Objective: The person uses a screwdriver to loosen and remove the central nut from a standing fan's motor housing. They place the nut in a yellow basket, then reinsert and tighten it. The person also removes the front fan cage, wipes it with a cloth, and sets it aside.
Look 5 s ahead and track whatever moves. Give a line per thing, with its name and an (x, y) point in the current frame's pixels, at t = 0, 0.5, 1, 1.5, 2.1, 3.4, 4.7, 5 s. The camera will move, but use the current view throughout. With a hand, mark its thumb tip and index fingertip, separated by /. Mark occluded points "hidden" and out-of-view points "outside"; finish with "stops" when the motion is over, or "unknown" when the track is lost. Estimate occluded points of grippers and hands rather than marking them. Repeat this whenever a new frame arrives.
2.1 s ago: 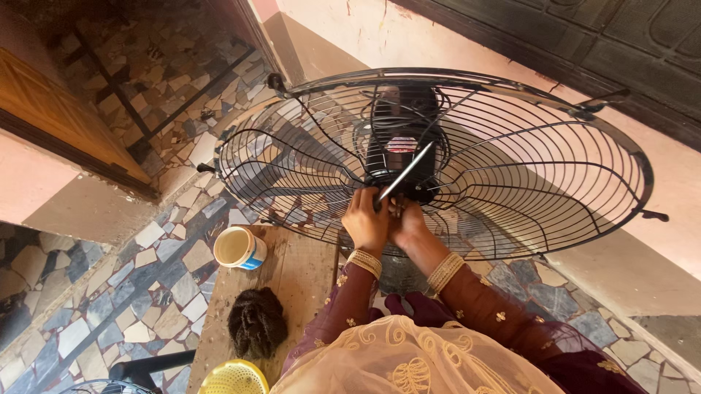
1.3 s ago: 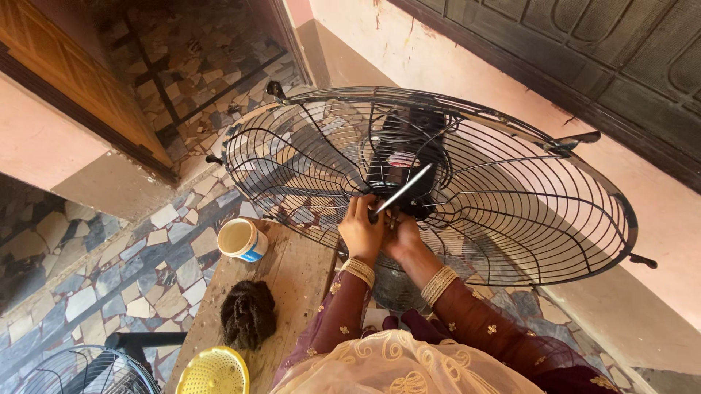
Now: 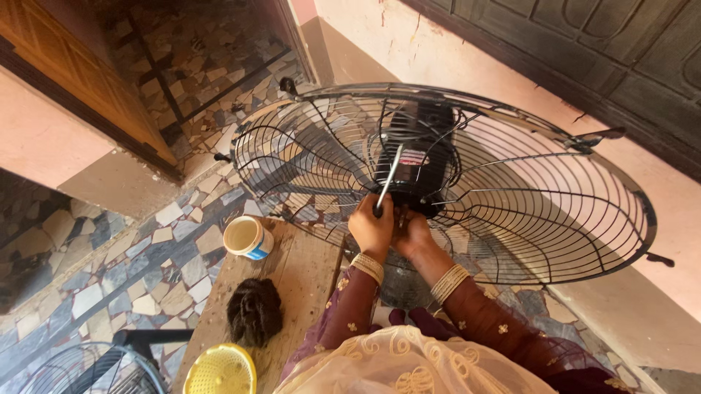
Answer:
black-handled screwdriver: (387, 186) (386, 186) (383, 187) (382, 185) (355, 207) (336, 264) (241, 345) (243, 351)
yellow plastic basket: (220, 375) (220, 375) (220, 375) (220, 375) (220, 375) (220, 375) (188, 366) (195, 352)
small metal screw: hidden hidden hidden hidden hidden (357, 261) (284, 288) (288, 294)
left hand: (386, 195)/(381, 202) (389, 194)/(384, 201) (387, 195)/(380, 196) (389, 193)/(388, 203) (378, 215)/(380, 215) (359, 263)/(362, 261) (251, 357)/(252, 353) (255, 359)/(247, 353)
right hand: (403, 207)/(398, 205) (404, 208)/(399, 204) (402, 208)/(399, 205) (406, 211)/(406, 208) (403, 209)/(389, 207) (364, 268)/(360, 256) (291, 289)/(290, 287) (290, 299)/(289, 298)

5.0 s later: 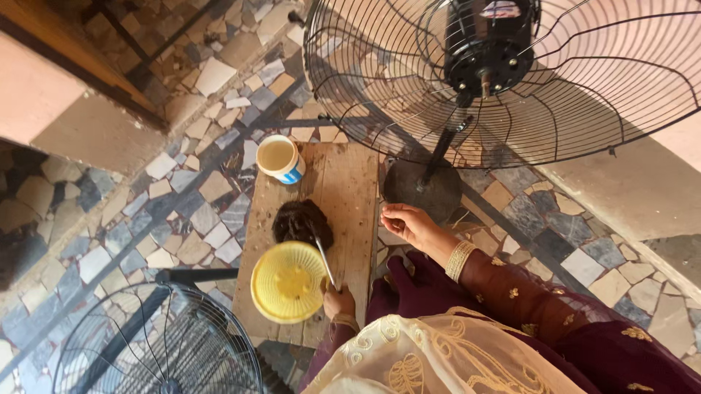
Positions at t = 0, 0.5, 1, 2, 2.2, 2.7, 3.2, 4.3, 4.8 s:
black-handled screwdriver: (330, 276) (321, 286) (319, 293) (358, 222) (374, 188) (359, 189) (360, 182) stops
yellow plastic basket: (290, 282) (311, 272) (320, 260) (322, 253) stops
small metal screw: (384, 207) (363, 249) (353, 244) hidden hidden hidden hidden hidden hidden
left hand: (345, 281)/(333, 277) (340, 281)/(333, 276) (335, 286)/(332, 282) (357, 241)/(356, 231) (324, 244)/(326, 237) (313, 247)/(311, 243) (316, 250)/(311, 246) (315, 242)/(312, 244) (320, 233)/(316, 232)
right hand: (388, 211)/(386, 211) (365, 248)/(362, 244) (357, 240)/(350, 240) (354, 234)/(356, 235) (371, 203)/(372, 199) (363, 198)/(362, 187) (317, 229)/(313, 226) (319, 241)/(319, 241) (327, 231)/(324, 228)

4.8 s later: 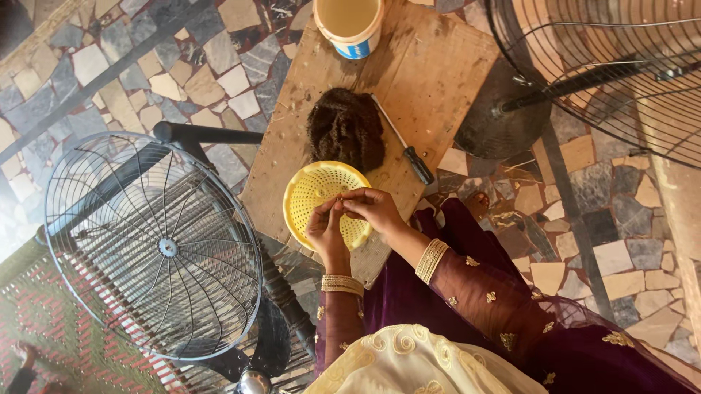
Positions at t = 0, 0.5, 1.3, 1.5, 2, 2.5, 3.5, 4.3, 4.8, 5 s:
black-handled screwdriver: (402, 141) (402, 141) (402, 141) (402, 141) (402, 164) (478, 253) (700, 236) (699, 235) (699, 226) (698, 229)
left hand: (337, 203)/(333, 199) (352, 207)/(350, 201) (353, 215)/(351, 214) (353, 214)/(353, 211) (351, 221)/(353, 216) (485, 236)/(484, 221) outside outside outside outside
right hand: (348, 204)/(344, 197) (360, 208)/(358, 200) (381, 223)/(381, 213) (403, 192)/(407, 182) (412, 192)/(416, 183) (488, 281)/(471, 278) outside/(664, 281) outside/(683, 268) outside/(664, 262) outside/(678, 268)

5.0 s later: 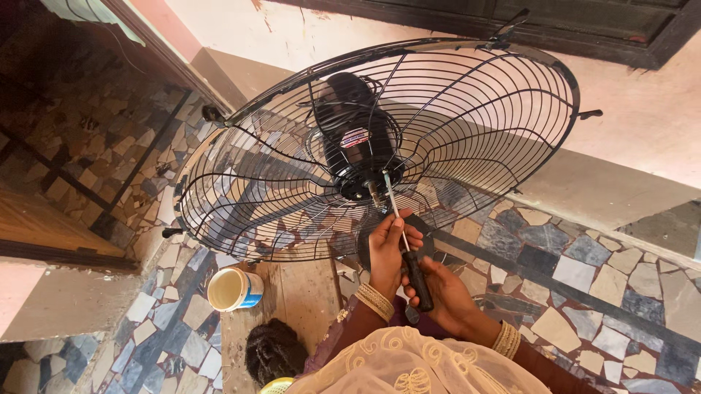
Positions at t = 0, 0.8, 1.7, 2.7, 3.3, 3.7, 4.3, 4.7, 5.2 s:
left hand: (399, 218)/(410, 212) (392, 210)/(408, 209) (395, 205)/(408, 205) (391, 204)/(407, 205) (395, 200)/(410, 199) (395, 198)/(401, 201) (389, 198)/(402, 202) (397, 196)/(405, 199) (390, 227)/(391, 226)
right hand: (427, 257)/(407, 268) (416, 275)/(406, 270) (411, 292)/(407, 284) (401, 297)/(409, 277) (401, 297)/(408, 273) (415, 302)/(413, 283) (406, 188)/(386, 194) (429, 232)/(412, 239) (417, 269)/(406, 264)

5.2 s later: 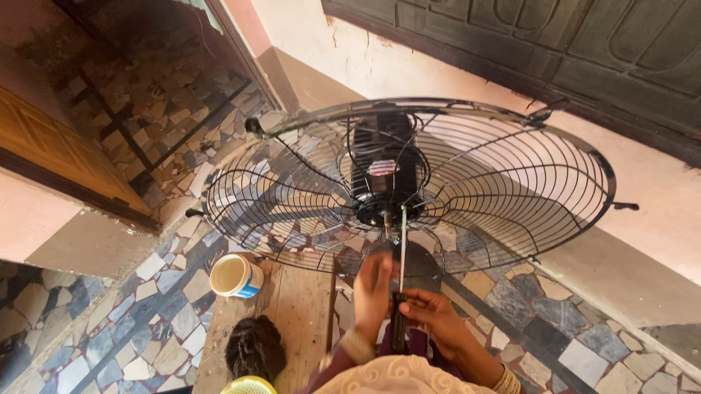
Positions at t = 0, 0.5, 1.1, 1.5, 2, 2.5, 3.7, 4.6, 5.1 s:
black-handled screwdriver: (401, 280) (401, 274) (394, 276) (383, 265) (394, 269) (397, 274) (388, 277) (362, 280) (361, 277)
left hand: (388, 259)/(390, 257) (408, 320)/(382, 284) (407, 316)/(400, 311) (383, 294)/(366, 295) (401, 297)/(393, 302) (386, 287)/(403, 300) (378, 294)/(387, 287) (354, 296)/(359, 286) (351, 293)/(357, 284)
right hand: (404, 306)/(396, 297) (404, 292)/(396, 288) (414, 215)/(393, 213) (413, 206)/(392, 209) (414, 205)/(395, 210) (422, 211)/(410, 213) (421, 206)/(412, 208) (404, 208)/(399, 211) (399, 205)/(399, 209)

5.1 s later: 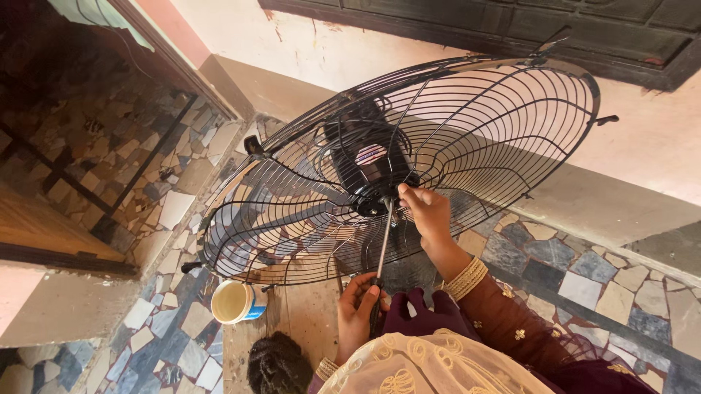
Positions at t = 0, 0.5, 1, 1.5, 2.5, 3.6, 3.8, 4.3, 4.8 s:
black-handled screwdriver: (380, 269) (379, 264) (382, 261) (381, 261) (385, 261) (376, 275) (370, 291) (347, 347) (317, 311)
small metal screw: (401, 189) (401, 190) (403, 190) (404, 188) (408, 183) (410, 202) (394, 228) (358, 303) (353, 320)
left hand: (374, 288)/(377, 278) (377, 284)/(376, 272) (379, 280)/(377, 270) (379, 278)/(379, 268) (384, 281)/(382, 270) (377, 295)/(374, 283) (373, 311)/(369, 299) (357, 359)/(351, 354) (329, 320)/(319, 319)
right hand: (401, 188)/(401, 192) (405, 190)/(404, 193) (408, 187)/(403, 195) (408, 185)/(404, 191) (413, 181)/(407, 186) (413, 206)/(414, 198) (403, 233)/(399, 223) (366, 301)/(356, 299) (359, 316)/(349, 318)

